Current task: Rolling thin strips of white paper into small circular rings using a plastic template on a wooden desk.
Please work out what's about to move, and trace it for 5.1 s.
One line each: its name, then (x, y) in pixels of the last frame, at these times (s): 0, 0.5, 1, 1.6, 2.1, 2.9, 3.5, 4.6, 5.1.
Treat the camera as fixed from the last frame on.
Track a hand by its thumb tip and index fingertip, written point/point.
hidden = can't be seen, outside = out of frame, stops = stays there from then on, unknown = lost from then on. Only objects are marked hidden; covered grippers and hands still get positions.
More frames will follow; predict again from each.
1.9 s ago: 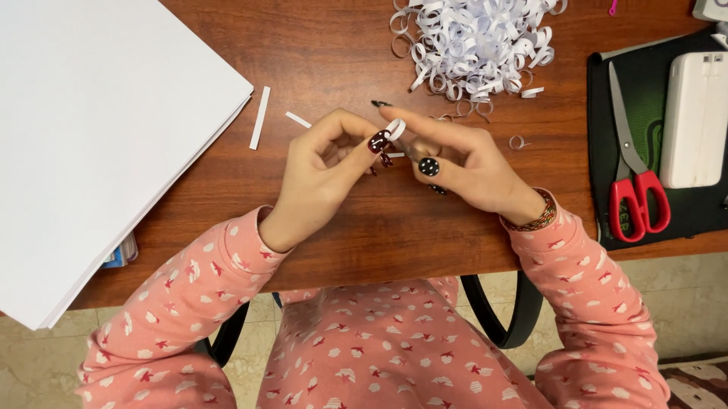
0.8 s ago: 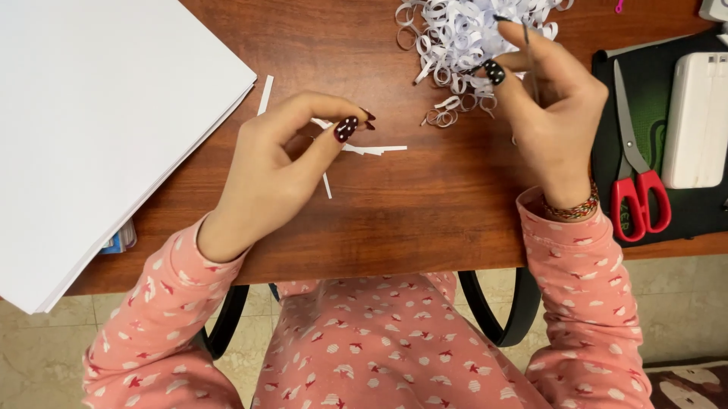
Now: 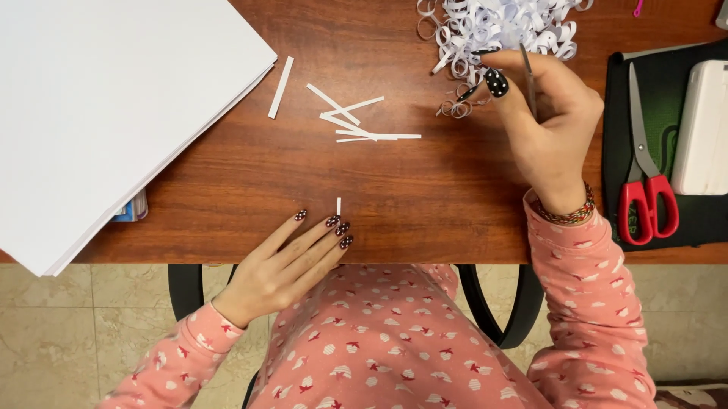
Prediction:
clear plastic template: (529, 80) (475, 122) (436, 136) (451, 104) (448, 104) (482, 61) (470, 70) (490, 56) (529, 70)
white paper strip: (339, 211) (355, 238) (427, 75) (430, 105) (435, 96) (425, 93) (440, 83) (423, 103) (475, 73)
left hand: (322, 261)/(337, 241) (336, 233)/(342, 228) (388, 87)/(396, 69) (406, 124)/(410, 113) (411, 112)/(413, 108) (406, 113)/(411, 108) (405, 118)/(407, 119) (407, 117)/(411, 119) (411, 125)/(422, 117)
right hand: (502, 83)/(497, 65) (457, 135)/(451, 98) (458, 135)/(417, 88) (469, 99)/(425, 80) (463, 108)/(423, 87) (498, 72)/(467, 34) (479, 83)/(457, 46) (501, 67)/(474, 33) (482, 79)/(492, 74)

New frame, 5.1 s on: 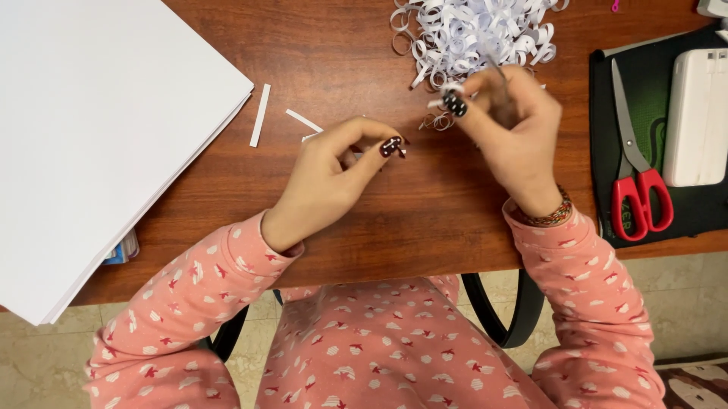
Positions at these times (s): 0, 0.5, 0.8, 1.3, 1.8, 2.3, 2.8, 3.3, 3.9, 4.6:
clear plastic template: (500, 86) (510, 83) (510, 94) (495, 107) (490, 115) (481, 135) (435, 136) (425, 123) (460, 103) (501, 67)
small bunch of white paper strips: (384, 153) (371, 154) (397, 184) (403, 229) (398, 267) (379, 273) (396, 162) (397, 130) (409, 131) (437, 114)
narrow white paper strip: hidden (343, 163) (382, 185) (381, 224) (379, 215) (378, 207) (376, 197) hidden hidden (360, 117)
left hand: (386, 152)/(396, 143) (395, 213)/(385, 163) (422, 260)/(428, 200) (389, 292)/(413, 246) (391, 286)/(402, 246) (369, 281)/(379, 263) (392, 173)/(405, 162) (382, 155)/(371, 82) (382, 149)/(389, 148) (343, 122)/(346, 115)
right hand: (454, 98)/(464, 92) (490, 84)/(490, 66) (491, 92)/(485, 72) (482, 105)/(475, 82) (480, 118)/(467, 97) (465, 129)/(453, 113) (402, 158)/(400, 144) (395, 150)/(396, 143) (418, 126)/(423, 127) (453, 100)/(454, 106)

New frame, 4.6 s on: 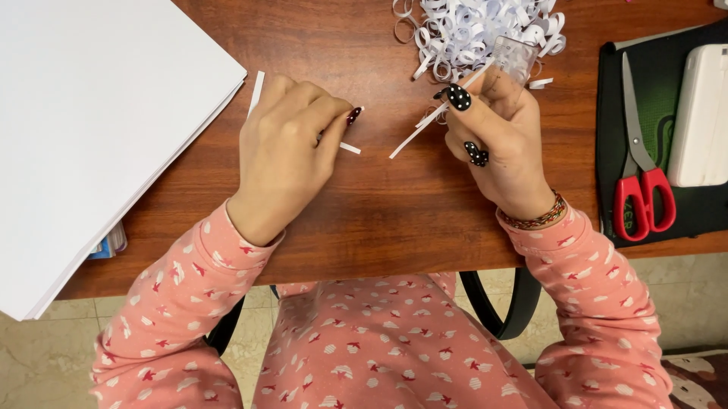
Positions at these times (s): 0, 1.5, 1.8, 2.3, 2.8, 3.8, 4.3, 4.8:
clear plastic template: (512, 61) (459, 104) (455, 106) (407, 133) (421, 117) (400, 129) (397, 140) (472, 59)
small bunch of white paper strips: (441, 109) (416, 118) (410, 126) (411, 115) (407, 115) (407, 123) (386, 132) (397, 143)
narrow white paper strip: (359, 110) (343, 115) stops
left hand: (342, 115)/(345, 108) (384, 148)/(395, 141) (384, 143)/(395, 138) (378, 143)/(388, 140) (358, 123)/(383, 122) (373, 140)/(383, 137) (369, 143)/(381, 135) (373, 151)/(385, 146)
right hand: (459, 95)/(460, 101) (418, 131)/(421, 130) (415, 133)/(415, 132) (420, 147)/(382, 114) (437, 123)/(393, 98) (415, 138)/(377, 113) (413, 152)/(377, 114) (477, 86)/(463, 31)

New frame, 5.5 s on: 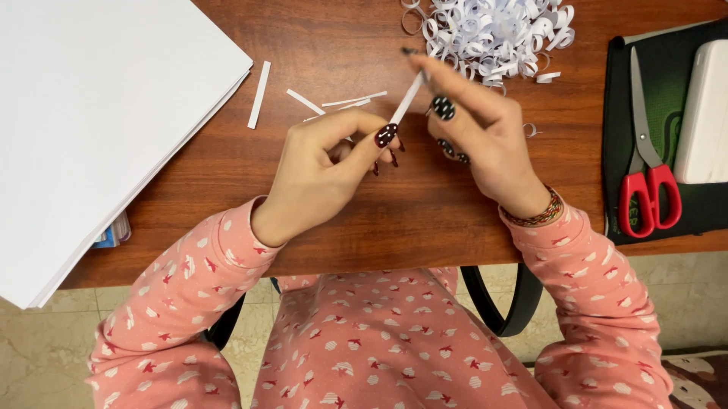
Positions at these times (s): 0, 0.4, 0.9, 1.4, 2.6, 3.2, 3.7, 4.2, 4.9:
clear plastic template: (430, 84) (398, 134) (446, 74) (398, 126) (512, 36) (675, 37) (654, 50) (631, 65) (614, 73)
small bunch of white paper strips: (406, 100) (384, 108) (388, 112) (392, 109) (396, 109) hidden hidden hidden hidden
white paper strip: (353, 145) (353, 145) (353, 145) (353, 145) (353, 145) (353, 145) (353, 145) (331, 142) (381, 197)
left hand: (382, 140)/(392, 141) (368, 122)/(381, 120) (374, 127)/(386, 129) (374, 133)/(382, 132) (381, 127)/(391, 128) (460, 30)/(501, 8) (343, 119)/(360, 96) (385, 233)/(369, 169) (400, 266)/(395, 201)
right hand: (440, 107)/(423, 59) (410, 156)/(383, 99) (455, 94)/(426, 41) (413, 142)/(391, 96) (511, 68)/(499, 14) (696, 70)/(639, 60) (676, 77)/(648, 23) (645, 94)/(623, 35) (622, 113)/(591, 42)

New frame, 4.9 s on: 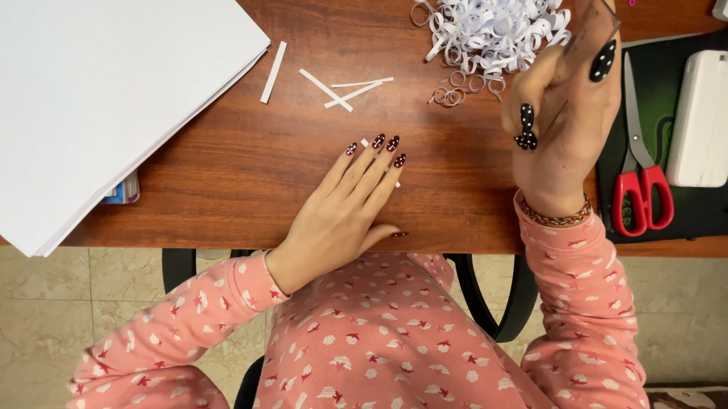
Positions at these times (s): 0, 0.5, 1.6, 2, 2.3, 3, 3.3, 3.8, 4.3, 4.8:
clear plastic template: (597, 28) (569, 35) (436, 68) (417, 85) (431, 73) (411, 82) (404, 100) (424, 75) (465, 35) (400, 104)
white paper strip: (381, 162) (381, 232) (394, 69) (397, 73) (404, 68) (412, 68) (392, 87) (392, 69) (402, 95) (395, 85)
left hand: (395, 233)/(394, 166) (375, 262)/(387, 243) (376, 91)/(389, 51) (374, 91)/(383, 40) (373, 92)/(381, 89) (377, 98)/(387, 93) (378, 101)/(386, 95) (376, 91)/(381, 89) (381, 106)/(384, 103) (376, 103)/(379, 101)
right hand: (604, 62)/(578, 5) (572, 64)/(553, 11) (446, 86)/(418, 47) (434, 102)/(407, 72) (444, 95)/(417, 61) (425, 98)/(394, 72) (422, 107)/(394, 72) (433, 98)/(415, 47) (464, 61)/(451, 19) (416, 120)/(397, 81)

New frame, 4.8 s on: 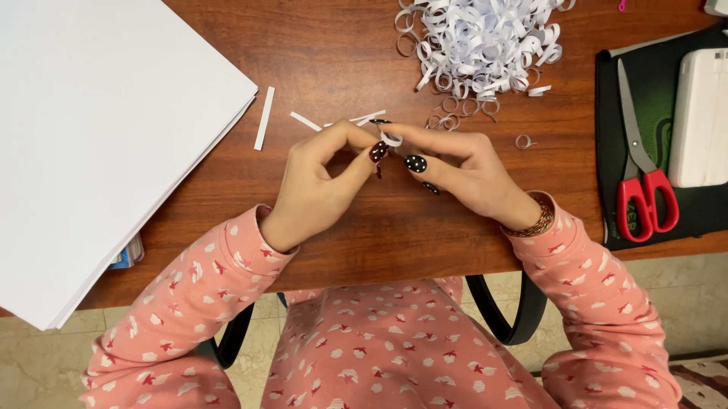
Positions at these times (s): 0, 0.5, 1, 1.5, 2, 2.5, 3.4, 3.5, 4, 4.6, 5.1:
clear plastic template: (397, 152) (441, 103) (460, 84) (481, 117) (536, 81) (507, 106) (472, 125) (467, 137) (499, 109) (498, 97) (452, 131)
white paper strip: (391, 139) (390, 131) (401, 147) (429, 135) hidden hidden hidden hidden hidden hidden hidden
white paper strip: (307, 122) (307, 122) (307, 122) (307, 122) (343, 149) (358, 227) (352, 310) (353, 290) (403, 168) (400, 154) (393, 153)
white paper strip: (363, 122) (363, 122) (363, 122) (363, 122) (354, 129) (386, 246) (375, 288) (359, 259) (427, 121) (421, 120) (404, 178)
left hand: (373, 154)/(376, 151) (374, 153)/(376, 150) (382, 163)/(385, 161) (386, 164)/(399, 162) (343, 165)/(342, 132) (368, 300)/(367, 247) (346, 297)/(353, 289) (341, 267)/(345, 257) (390, 141)/(394, 128) (390, 134)/(392, 121) (389, 131)/(395, 120)
right hand: (415, 168)/(392, 129) (447, 126)/(429, 74) (463, 110)/(441, 64) (445, 136)/(449, 119) (508, 88)/(526, 37) (487, 110)/(490, 70) (449, 135)/(450, 104) (440, 146)/(438, 113) (452, 127)/(449, 126) (450, 114)/(453, 113) (427, 158)/(432, 154)

